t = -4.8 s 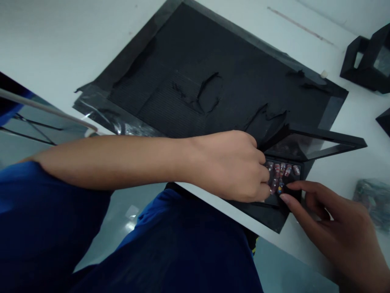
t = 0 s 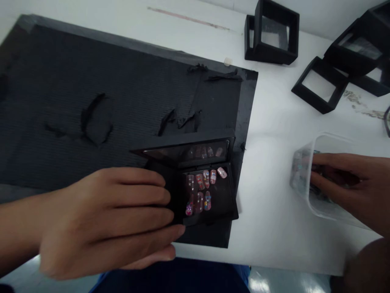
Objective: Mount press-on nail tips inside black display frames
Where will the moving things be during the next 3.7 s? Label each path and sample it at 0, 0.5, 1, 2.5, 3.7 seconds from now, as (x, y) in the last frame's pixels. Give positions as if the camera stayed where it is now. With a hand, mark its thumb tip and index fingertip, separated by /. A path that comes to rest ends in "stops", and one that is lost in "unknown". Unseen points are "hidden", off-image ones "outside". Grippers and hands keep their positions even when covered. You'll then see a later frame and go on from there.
left hand: (175, 251)/(184, 228) (172, 251)/(182, 228) (170, 252)/(181, 229) (170, 274)/(176, 229) (165, 272)/(179, 229)
right hand: (308, 176)/(301, 165) (310, 176)/(310, 165) (304, 176)/(303, 169) (292, 181)/(288, 176) (292, 178)/(291, 170)

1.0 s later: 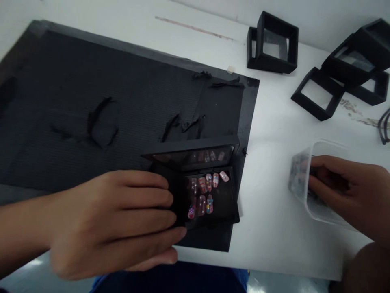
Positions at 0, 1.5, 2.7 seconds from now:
left hand: (172, 254)/(184, 232) (172, 277)/(178, 232) (167, 275)/(182, 231)
right hand: (303, 180)/(302, 174) (292, 185)/(287, 180) (292, 183)/(291, 175)

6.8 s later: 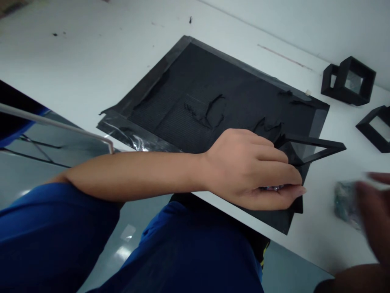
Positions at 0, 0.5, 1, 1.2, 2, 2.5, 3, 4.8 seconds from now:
press-on nail tip with turquoise gem: hidden hidden (304, 194) (303, 197) (299, 196) (298, 193) (296, 195) (291, 188)
left hand: (303, 189)/(293, 184) (306, 195)/(292, 185) (301, 197)/(288, 187) (301, 205)/(285, 192) (262, 208)/(255, 201) (264, 206)/(262, 197) (271, 199)/(264, 191) (274, 198)/(266, 185)

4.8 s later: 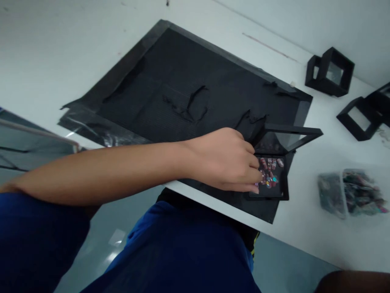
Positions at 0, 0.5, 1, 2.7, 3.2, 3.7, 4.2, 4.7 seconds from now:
left hand: (258, 190)/(251, 178) (260, 198)/(265, 203) (256, 190)/(254, 205) (257, 211)/(244, 200) (262, 198)/(241, 198) (263, 202)/(249, 192) (257, 198)/(243, 188) (257, 196)/(238, 187)

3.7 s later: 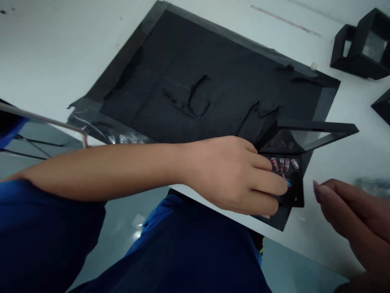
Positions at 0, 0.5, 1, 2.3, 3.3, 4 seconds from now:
black hinged display frame with nail tips: (288, 163) (288, 163) (288, 163) (288, 163) (283, 179) (290, 171)
dark press-on nail tip: hidden (300, 186) (301, 181) (295, 179) hidden hidden
left hand: (273, 213)/(257, 197) (266, 205)/(250, 191) (266, 203)/(245, 189) (300, 150)/(327, 78) (258, 213)/(283, 183) (270, 187)/(286, 181)

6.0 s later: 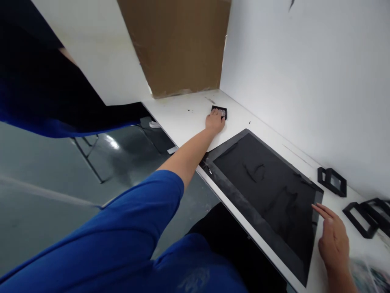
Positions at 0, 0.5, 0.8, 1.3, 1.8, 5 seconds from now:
black hinged display frame with nail tips: (219, 113) (228, 119) (231, 118) stops
empty black display frame: (336, 182) (336, 180) (333, 178) (306, 186) (290, 195) (304, 191)
left hand: (226, 120)/(223, 115) (227, 125)/(225, 121) (230, 125)/(229, 121) (233, 124)/(233, 119) (278, 171)/(282, 168) (297, 198)/(289, 193)
right hand: (327, 220)/(313, 207) (325, 179)/(329, 178) (325, 183)/(328, 184) (292, 195)/(293, 194) (286, 208)/(284, 208) (302, 216)/(299, 211)

